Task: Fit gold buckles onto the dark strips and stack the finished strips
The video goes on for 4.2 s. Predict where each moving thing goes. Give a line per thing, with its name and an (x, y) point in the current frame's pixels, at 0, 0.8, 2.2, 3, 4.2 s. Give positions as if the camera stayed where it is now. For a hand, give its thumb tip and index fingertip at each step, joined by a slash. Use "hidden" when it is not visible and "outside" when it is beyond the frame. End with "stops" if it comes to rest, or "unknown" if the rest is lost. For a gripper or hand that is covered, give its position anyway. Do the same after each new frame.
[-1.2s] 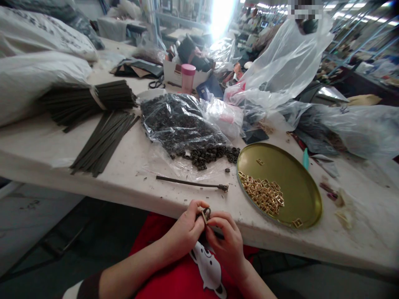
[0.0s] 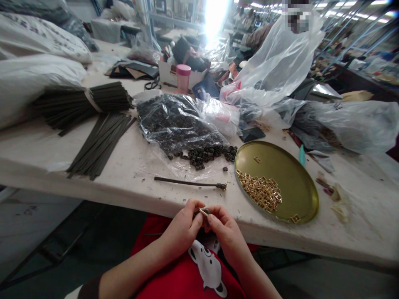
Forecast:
dark strip with buckle: (199, 218) (202, 216) (200, 215) (203, 218) (203, 210)
left hand: (204, 212)/(206, 212) (203, 207)/(202, 212) (202, 213)/(204, 213) (205, 209)/(204, 221) (208, 216)/(205, 216)
right hand: (209, 215)/(206, 215) (207, 217)/(208, 207) (210, 212)/(208, 211) (207, 216)/(204, 206) (209, 215)/(206, 214)

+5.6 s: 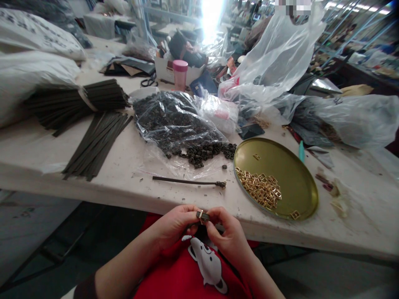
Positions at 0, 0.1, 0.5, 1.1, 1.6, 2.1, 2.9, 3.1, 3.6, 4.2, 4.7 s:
gold buckle: (201, 215) (200, 215) (201, 216) (202, 211) (201, 208) (203, 208) (205, 213) (206, 215) stops
left hand: (206, 219)/(201, 225) (205, 220)/(201, 225) (207, 218)/(203, 224) (206, 209)/(200, 219) (205, 210)/(201, 217) (206, 209)/(201, 215) (209, 214)/(204, 219) (209, 216)/(205, 221) (209, 219)/(208, 223) (204, 214)/(201, 219) (205, 228)/(205, 220)
right hand: (208, 224)/(206, 222) (208, 225)/(206, 222) (209, 222)/(208, 222) (210, 214)/(205, 209) (207, 212)/(204, 208) (207, 210)/(204, 209) (211, 214)/(209, 213) (213, 218)/(211, 216) (215, 221)/(217, 220) (210, 224)/(206, 221) (212, 220)/(212, 224)

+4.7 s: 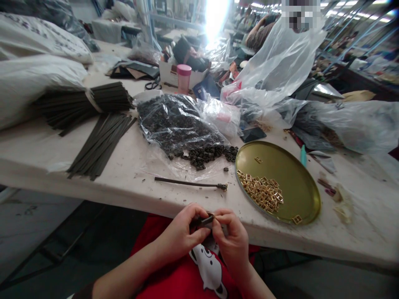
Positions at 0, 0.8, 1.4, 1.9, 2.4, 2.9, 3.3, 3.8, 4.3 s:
dark strip with buckle: (204, 222) (207, 220) (198, 196) (205, 197) (208, 207) (202, 200) (202, 205) (206, 212) (207, 222)
gold buckle: (211, 217) (211, 220) (206, 194) hidden hidden hidden hidden hidden (220, 225)
small dark keeper loop: (226, 169) (226, 169) (223, 166) (209, 198) (212, 207) (203, 200) (203, 205) hidden hidden
left hand: (206, 229)/(207, 221) (207, 221)/(214, 224) (204, 197)/(203, 200) (204, 199)/(204, 203) (209, 207)/(209, 212) (202, 202)/(205, 196) (203, 207)/(206, 197) (211, 220)/(210, 209) (210, 226)/(209, 218)
right hand: (214, 221)/(214, 225) (211, 214)/(214, 207) (225, 167)/(224, 169) (211, 193)/(207, 199) (215, 200)/(212, 207) (208, 205)/(203, 199) (207, 199)/(205, 194) (207, 213)/(209, 214) (208, 221)/(209, 226)

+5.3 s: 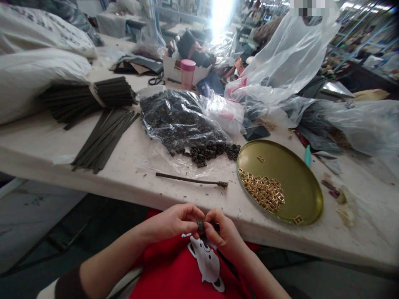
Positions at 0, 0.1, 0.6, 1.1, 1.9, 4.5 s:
dark strip with buckle: (203, 228) (205, 229) (204, 239) (203, 238) (201, 233) (200, 251)
left hand: (204, 231)/(206, 224) (205, 231)/(207, 225) (205, 238)/(200, 246) (203, 240)/(196, 250) (199, 234)/(192, 244) (193, 236)/(193, 244)
right hand: (205, 225)/(207, 228) (206, 226)/(208, 228) (207, 229)/(207, 238) (209, 224)/(206, 233) (207, 231)/(200, 230) (207, 235)/(205, 234)

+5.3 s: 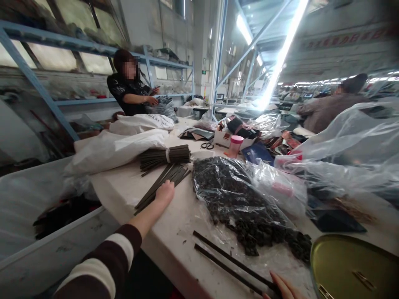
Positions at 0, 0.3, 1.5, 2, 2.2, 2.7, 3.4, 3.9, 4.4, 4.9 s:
dark strip with buckle: (239, 286) (235, 260) (236, 257) stops
plain dark strip: (163, 186) (167, 184) outside outside outside outside outside outside outside outside
left hand: (177, 188)/(174, 187) (178, 184)/(176, 183) outside outside outside outside outside outside outside outside

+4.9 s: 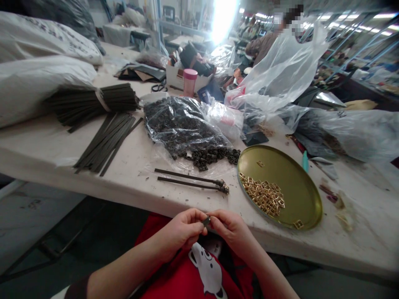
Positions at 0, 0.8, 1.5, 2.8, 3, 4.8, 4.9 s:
plain dark strip: (205, 223) (202, 216) (203, 214) (182, 213) (185, 213) hidden hidden
left hand: (208, 226)/(206, 224) (199, 221)/(206, 220) (203, 217)/(206, 218) (193, 204)/(198, 197) (193, 201)/(201, 203) unknown
right hand: (210, 219)/(203, 222) (208, 217)/(208, 223) (212, 204)/(214, 217) (223, 169)/(221, 166) (221, 172)/(221, 170) unknown

